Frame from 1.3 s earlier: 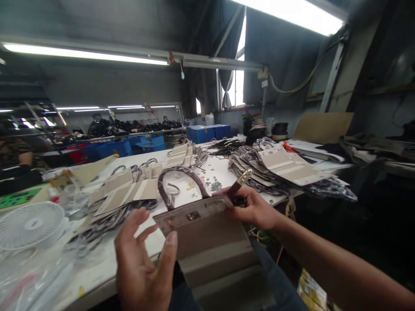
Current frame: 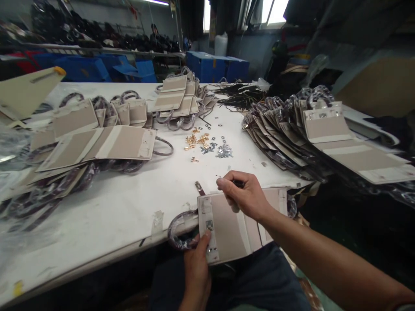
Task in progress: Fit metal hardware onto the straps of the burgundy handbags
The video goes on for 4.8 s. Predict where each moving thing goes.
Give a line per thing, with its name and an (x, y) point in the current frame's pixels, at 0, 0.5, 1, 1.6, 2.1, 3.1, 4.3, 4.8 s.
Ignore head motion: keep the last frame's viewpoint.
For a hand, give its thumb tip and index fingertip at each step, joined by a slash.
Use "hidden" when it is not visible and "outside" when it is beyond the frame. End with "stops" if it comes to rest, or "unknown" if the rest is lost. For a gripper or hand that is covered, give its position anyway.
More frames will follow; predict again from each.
burgundy handbag panel with beige lining: (241, 223) (246, 217) (245, 219) (245, 220) (246, 223) (253, 222) (251, 222) (241, 219)
slim metal hand tool: (236, 184) (220, 204) (217, 208) (200, 194) (219, 198) hidden (242, 211) hidden
left hand: (212, 232)/(210, 227) (213, 223)/(211, 220) (212, 223)/(212, 221) (213, 225)/(212, 223) (212, 226)/(212, 223) (199, 228)/(183, 210) (204, 215)/(204, 199) (203, 213)/(202, 197)
right hand: (218, 181)/(224, 193) (225, 176)/(229, 192) (224, 183)/(227, 201) (181, 196)/(200, 210) (199, 198)/(211, 216) (212, 197)/(213, 197) (213, 206)/(210, 203) (232, 168)/(230, 162)

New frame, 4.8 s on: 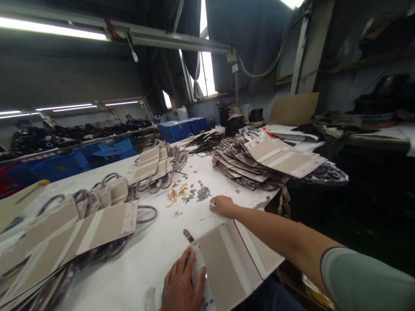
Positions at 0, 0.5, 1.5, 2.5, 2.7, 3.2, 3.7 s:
slim metal hand tool: hidden hidden (229, 263) hidden hidden (210, 228) (204, 227)
right hand: (212, 208)/(210, 203) (212, 207)/(211, 205) (203, 250)/(203, 251) (202, 248)/(201, 249) (203, 247)/(201, 249) (199, 210)/(201, 215) (203, 202)/(209, 213)

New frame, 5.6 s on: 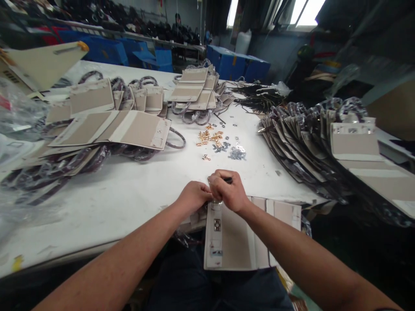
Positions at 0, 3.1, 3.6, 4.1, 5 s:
burgundy handbag panel with beige lining: (253, 235) (396, 164) stops
burgundy handbag panel with beige lining: (112, 129) (112, 129) (112, 129) (112, 129) (85, 120)
slim metal hand tool: (224, 181) (277, 185) hidden hidden (250, 194)
right hand: (211, 179)/(220, 192) (269, 187)/(264, 182) unknown

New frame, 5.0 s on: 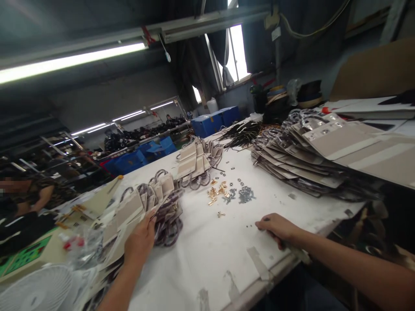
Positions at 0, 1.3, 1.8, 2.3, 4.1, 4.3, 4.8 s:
burgundy handbag panel with beige lining: (133, 232) outside hidden outside outside outside outside
left hand: (152, 220)/(153, 212) outside outside outside/(264, 289) (251, 279)/(251, 267) (257, 293)/(249, 268) outside/(250, 277)
right hand: (255, 224)/(260, 230) outside unknown

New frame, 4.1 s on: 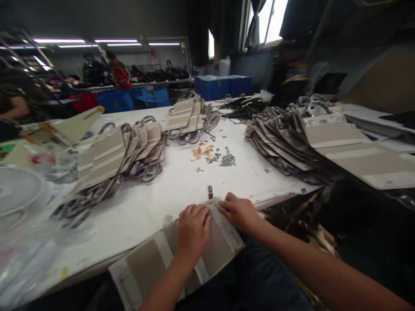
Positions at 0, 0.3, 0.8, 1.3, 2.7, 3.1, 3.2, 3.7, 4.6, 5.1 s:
burgundy handbag panel with beige lining: (178, 257) (177, 256) (178, 261) (156, 263) (184, 254) (183, 256) (184, 253) (184, 259) (172, 261) (171, 259)
slim metal hand tool: hidden hidden hidden hidden hidden (241, 167) (242, 165) (250, 178) hidden hidden
left hand: (207, 214)/(210, 207) (209, 223)/(209, 207) (210, 233)/(207, 210) (210, 226)/(209, 208) (209, 234)/(206, 215) (210, 234)/(207, 215) (209, 233)/(207, 214) (209, 231)/(208, 212) (203, 220)/(207, 205) (208, 213)/(209, 205)

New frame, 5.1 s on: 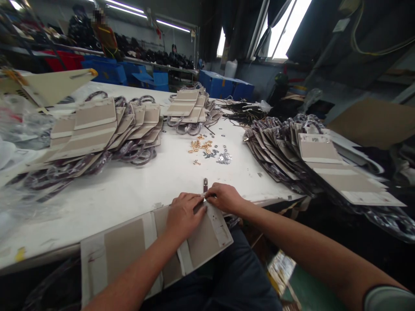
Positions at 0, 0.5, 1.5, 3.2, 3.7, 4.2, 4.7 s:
burgundy handbag panel with beige lining: (159, 249) (160, 246) (160, 237) (169, 236) (166, 232) (168, 243) (171, 255)
slim metal hand tool: hidden (224, 215) (227, 219) hidden hidden hidden (229, 180)
left hand: (203, 206)/(205, 198) (206, 204)/(205, 199) (210, 209)/(207, 199) (209, 219)/(203, 204) (208, 215)/(205, 202) unknown
right hand: (209, 198)/(205, 198) (217, 218)/(218, 215) (222, 217)/(221, 222) (207, 159)/(207, 159) (207, 158)/(206, 156) unknown

